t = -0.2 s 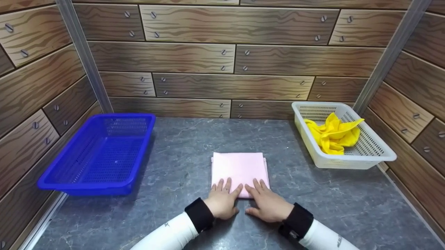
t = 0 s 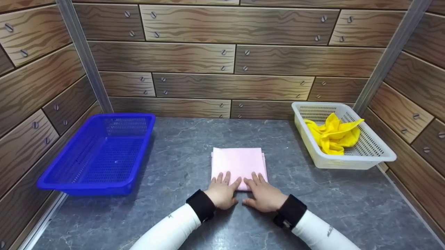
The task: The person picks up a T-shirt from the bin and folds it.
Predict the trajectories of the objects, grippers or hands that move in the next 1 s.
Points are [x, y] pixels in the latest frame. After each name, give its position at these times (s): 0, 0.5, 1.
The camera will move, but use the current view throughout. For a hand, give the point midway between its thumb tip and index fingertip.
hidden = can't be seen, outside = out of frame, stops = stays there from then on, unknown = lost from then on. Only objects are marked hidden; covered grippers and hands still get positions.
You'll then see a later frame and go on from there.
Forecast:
folded pink cloth: [238, 169] [236, 154] [236, 148]
left hand: [245, 191] [243, 174] [242, 167]
right hand: [250, 192] [246, 174] [245, 166]

